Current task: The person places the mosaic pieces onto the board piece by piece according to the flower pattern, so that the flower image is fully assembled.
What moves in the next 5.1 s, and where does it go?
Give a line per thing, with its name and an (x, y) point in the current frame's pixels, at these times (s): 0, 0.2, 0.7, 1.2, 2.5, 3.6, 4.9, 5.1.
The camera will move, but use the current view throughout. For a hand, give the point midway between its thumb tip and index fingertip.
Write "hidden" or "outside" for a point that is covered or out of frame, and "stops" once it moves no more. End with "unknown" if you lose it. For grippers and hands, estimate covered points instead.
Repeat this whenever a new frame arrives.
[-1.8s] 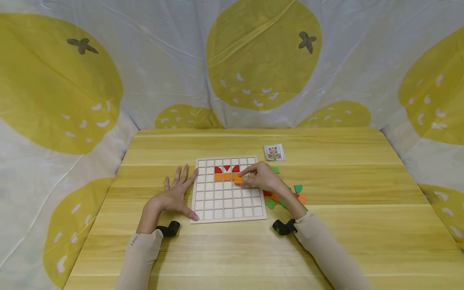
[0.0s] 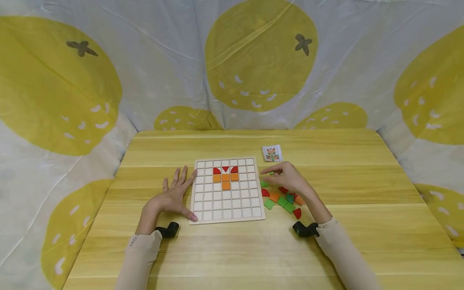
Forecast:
teal quarter-circle tile: (296, 189) (296, 189) (296, 189) (296, 189) (291, 181) (240, 184) (234, 184) (234, 184)
right hand: (257, 177) (268, 177) (282, 182) (291, 187) (287, 183) (234, 186) (229, 185) (229, 185)

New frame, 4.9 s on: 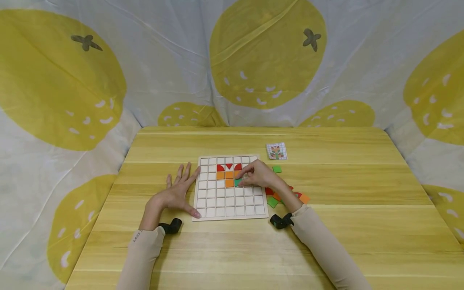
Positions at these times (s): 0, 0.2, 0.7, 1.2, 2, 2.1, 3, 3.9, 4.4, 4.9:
teal quarter-circle tile: (294, 196) (294, 196) (294, 196) (294, 196) (291, 193) (289, 191) (283, 179) (230, 178) (221, 183) (221, 184)
right hand: (233, 183) (233, 183) (234, 181) (273, 175) (288, 193) (287, 190) (280, 182) (226, 180) (216, 187) (216, 185)

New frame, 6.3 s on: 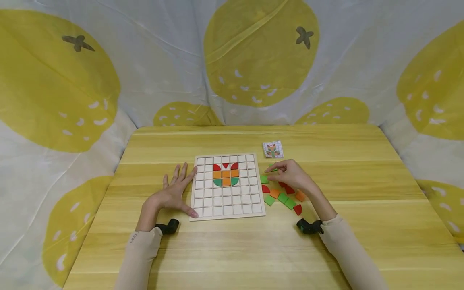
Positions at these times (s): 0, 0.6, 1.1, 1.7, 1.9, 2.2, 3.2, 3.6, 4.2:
green square tile: (273, 169) (273, 169) (273, 170) (242, 178) (233, 184) (227, 191) stops
right hand: (262, 176) (271, 170) (271, 171) (240, 180) (231, 187) (225, 194) (223, 192) (228, 188) (270, 174)

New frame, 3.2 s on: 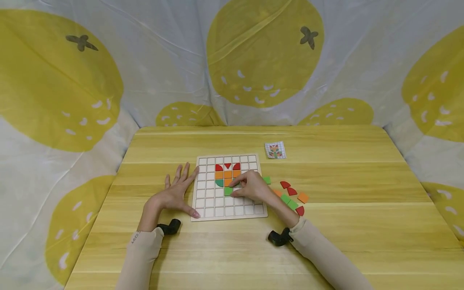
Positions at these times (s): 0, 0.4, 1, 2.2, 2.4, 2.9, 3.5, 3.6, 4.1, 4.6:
red quarter-circle tile: (285, 184) (285, 184) (285, 184) (284, 184) (283, 184) (281, 183) (280, 182) (279, 182) (280, 180) (251, 185)
right hand: (225, 193) (230, 189) (273, 175) (280, 185) (280, 185) (277, 186) (276, 185) (276, 184) (277, 183) (249, 186)

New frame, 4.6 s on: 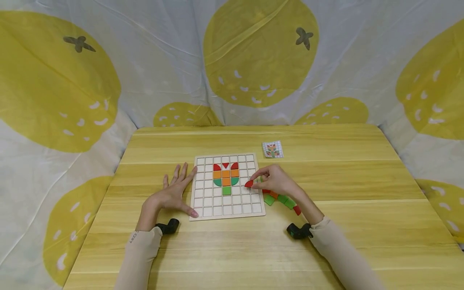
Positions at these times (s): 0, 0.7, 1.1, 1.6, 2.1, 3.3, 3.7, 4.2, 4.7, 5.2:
red quarter-circle tile: (249, 184) (236, 190) stops
green square tile: (264, 179) (264, 179) (264, 179) (264, 179) (264, 179) (265, 180) (265, 177) (248, 189) stops
right hand: (247, 186) (233, 192) (232, 191) (236, 190) (264, 186) (262, 181) (261, 180) (244, 191) stops

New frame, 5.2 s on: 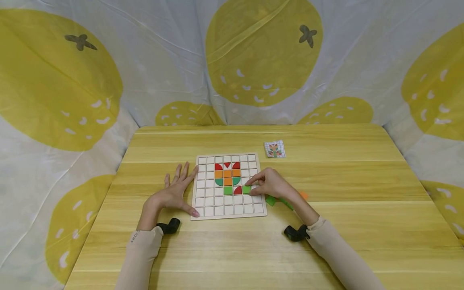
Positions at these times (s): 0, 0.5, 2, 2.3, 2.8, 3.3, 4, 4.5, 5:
red quarter-circle tile: (267, 189) (267, 189) (274, 184) (275, 186) (273, 186) (272, 187) (250, 198) (247, 198) (246, 197)
right hand: (243, 190) (261, 183) (269, 184) (274, 185) (269, 188) (266, 188) (244, 200) (243, 199) (246, 194)

